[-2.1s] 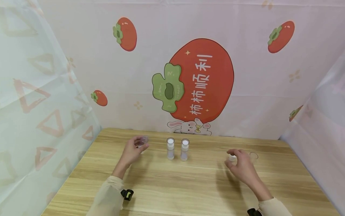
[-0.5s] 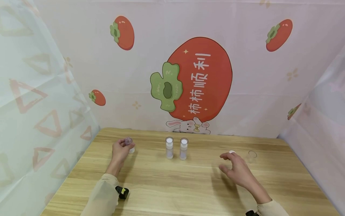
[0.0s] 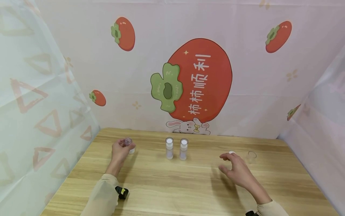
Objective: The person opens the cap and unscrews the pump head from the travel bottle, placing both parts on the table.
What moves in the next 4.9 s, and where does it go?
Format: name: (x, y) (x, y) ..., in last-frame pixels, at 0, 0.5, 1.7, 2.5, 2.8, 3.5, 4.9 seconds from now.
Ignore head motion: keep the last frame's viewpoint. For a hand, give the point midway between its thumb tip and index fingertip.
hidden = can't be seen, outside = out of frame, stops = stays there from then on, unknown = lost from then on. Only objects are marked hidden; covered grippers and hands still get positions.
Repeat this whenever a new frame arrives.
clear travel bottle body: (170, 154) (170, 154) (170, 154) (170, 154) (170, 154) (170, 153) (166, 144)
clear plastic cap: (169, 142) (169, 142) (169, 142) (169, 142) (169, 142) (169, 142) (175, 137)
white pump head: (169, 145) (169, 145) (169, 145) (169, 145) (169, 145) (169, 144) (174, 139)
left hand: (128, 143) (128, 137) (144, 134) (162, 146) (167, 148) (170, 150) (170, 145)
right hand: (218, 163) (217, 162) (215, 163) (215, 166) (214, 166) (212, 168) (209, 168)

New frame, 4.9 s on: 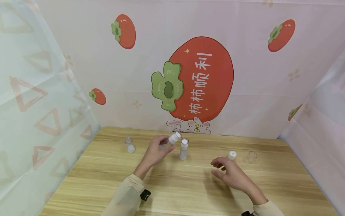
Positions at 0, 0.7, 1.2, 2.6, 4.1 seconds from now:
clear travel bottle body: (167, 144) (175, 146) (181, 152) (188, 160) (189, 160)
clear plastic cap: (176, 137) (188, 141) (196, 149) (202, 160) (204, 159)
white pump head: (174, 138) (185, 143) (191, 149) (199, 160) (201, 159)
left hand: (170, 144) (178, 148) (185, 153) (190, 162) (191, 164)
right hand: (209, 168) (203, 165) (200, 161) (194, 161) (195, 160)

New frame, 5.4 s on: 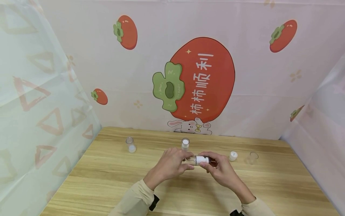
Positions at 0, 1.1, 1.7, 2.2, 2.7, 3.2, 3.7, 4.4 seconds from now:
clear travel bottle body: (190, 160) (185, 159) (182, 158) (180, 156) (180, 155) (182, 157) (183, 159) (184, 159)
clear plastic cap: (205, 160) (207, 158) (212, 155) (215, 153) stops
white pump head: (202, 160) (197, 159) (194, 158) (192, 155) (193, 153) (195, 156) (196, 157) (197, 158)
left hand: (192, 165) (187, 164) (184, 162) (182, 159) (183, 158) (185, 160) (186, 162) (187, 163)
right hand: (197, 161) (201, 160) (207, 155) (210, 153) stops

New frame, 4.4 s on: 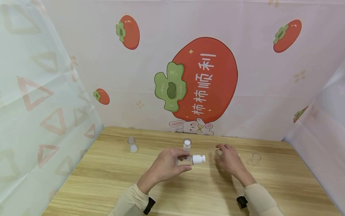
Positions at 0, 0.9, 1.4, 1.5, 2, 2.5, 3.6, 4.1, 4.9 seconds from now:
clear travel bottle body: (185, 160) (186, 161) (187, 160) (188, 160) (191, 160) (192, 161) (192, 161) (192, 161) (190, 165)
left hand: (189, 164) (189, 164) (190, 163) (191, 164) (192, 162) (193, 162) (194, 163) (195, 165) (195, 170)
right hand: (214, 153) (211, 155) (204, 161) (202, 163) (198, 164) (198, 164) (198, 163) stops

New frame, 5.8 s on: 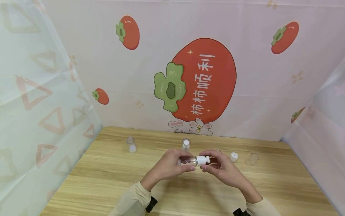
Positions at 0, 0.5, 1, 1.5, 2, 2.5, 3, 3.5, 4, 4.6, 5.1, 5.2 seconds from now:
clear travel bottle body: (188, 161) (188, 163) (188, 165) (185, 164) (172, 153) (159, 143) (153, 142) (150, 144) (148, 145) stops
white pump head: (203, 160) (203, 163) (203, 163) (206, 160) (209, 159) (209, 159) (209, 161) (210, 162) (210, 163) (211, 164) (211, 161) (211, 161)
left hand: (192, 165) (193, 168) (192, 170) (187, 168) (174, 154) (160, 143) (154, 142) (148, 141) (146, 142) stops
right hand: (198, 163) (198, 165) (198, 167) (200, 163) (202, 160) (203, 160) (203, 162) (203, 163) (204, 164) (204, 164) (205, 162) (205, 161)

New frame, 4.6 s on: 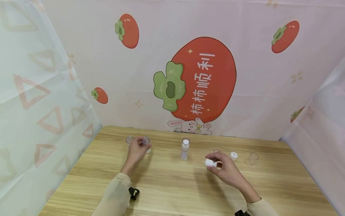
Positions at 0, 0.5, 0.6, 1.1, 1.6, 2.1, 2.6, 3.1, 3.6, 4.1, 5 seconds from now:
white pump head: (211, 163) (211, 160) (211, 160) (210, 159) (211, 155) (209, 156) (207, 159) (207, 162) stops
left hand: (144, 142) (144, 142) (144, 141) (145, 136) (151, 133) (156, 133) (164, 138) (170, 143) (177, 147) (181, 150) (184, 151)
right hand: (204, 164) (205, 161) (205, 161) (206, 159) (207, 156) (205, 158) (203, 161) (204, 164) (204, 162) (206, 163) (204, 165)

